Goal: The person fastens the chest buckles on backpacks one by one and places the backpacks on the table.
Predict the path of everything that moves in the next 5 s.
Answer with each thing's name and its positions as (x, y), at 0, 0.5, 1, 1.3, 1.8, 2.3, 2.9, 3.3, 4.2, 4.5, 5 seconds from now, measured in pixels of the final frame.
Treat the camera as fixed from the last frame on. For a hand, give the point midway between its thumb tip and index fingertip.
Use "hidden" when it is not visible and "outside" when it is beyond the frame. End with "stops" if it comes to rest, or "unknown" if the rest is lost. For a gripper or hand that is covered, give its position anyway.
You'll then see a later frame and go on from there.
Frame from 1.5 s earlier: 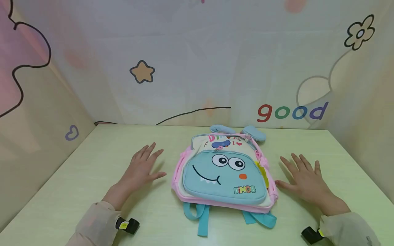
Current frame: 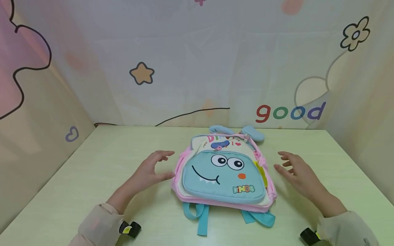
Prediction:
pink and blue cartoon backpack: (223, 173) (223, 173) (223, 173) (223, 172) (223, 171) (222, 169) (220, 168) (213, 165) (201, 163) (198, 162) (194, 162)
left hand: (179, 160) (182, 166) (183, 171) (185, 171) (185, 169) (185, 162) (186, 154) (185, 143) (190, 131) (192, 128) (194, 124)
right hand: (272, 156) (262, 160) (253, 166) (251, 168) (249, 170) (250, 169) (249, 170) (243, 171) (226, 173) (222, 173) (213, 174)

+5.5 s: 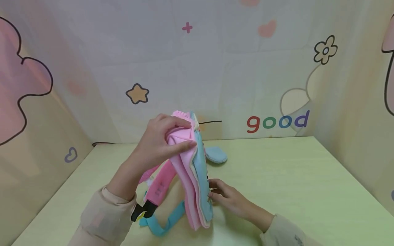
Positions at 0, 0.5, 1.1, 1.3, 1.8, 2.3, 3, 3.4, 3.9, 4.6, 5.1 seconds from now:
pink and blue cartoon backpack: (190, 171) (197, 171) (201, 170) (202, 170) (204, 169) (209, 168) (213, 167) (214, 167) (215, 167) stops
left hand: (194, 135) (202, 135) (207, 127) (208, 125) (205, 123) (198, 122) (187, 141) (178, 152) (177, 159) (194, 172) (207, 180)
right hand: (207, 183) (225, 169) (214, 120) (202, 119) (201, 127) (206, 128) (216, 128) (216, 128) (217, 129) (220, 128) (222, 129)

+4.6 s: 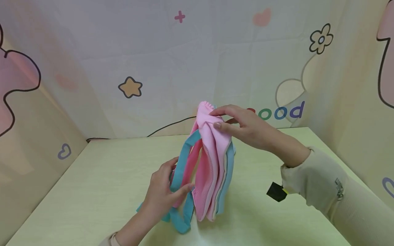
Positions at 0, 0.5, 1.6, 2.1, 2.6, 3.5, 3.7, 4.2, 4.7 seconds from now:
pink and blue cartoon backpack: (211, 162) (212, 162) (221, 164) (225, 165) (224, 169) (218, 177) (216, 180) (215, 182) (215, 183)
left hand: (190, 166) (203, 174) (209, 179) (210, 183) (212, 186) (212, 194) (212, 196) (215, 199) (212, 189)
right hand: (214, 122) (216, 123) (233, 127) (242, 133) (251, 140) (261, 168) (260, 176) (260, 182) (262, 170)

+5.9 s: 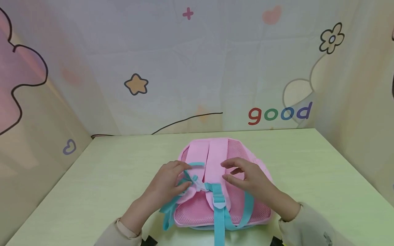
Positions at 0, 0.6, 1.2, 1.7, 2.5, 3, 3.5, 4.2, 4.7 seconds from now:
left hand: (194, 172) (197, 179) (195, 180) (193, 181) (195, 179) (198, 181) stops
right hand: (223, 168) (207, 181) (204, 186) (203, 185) (209, 183) stops

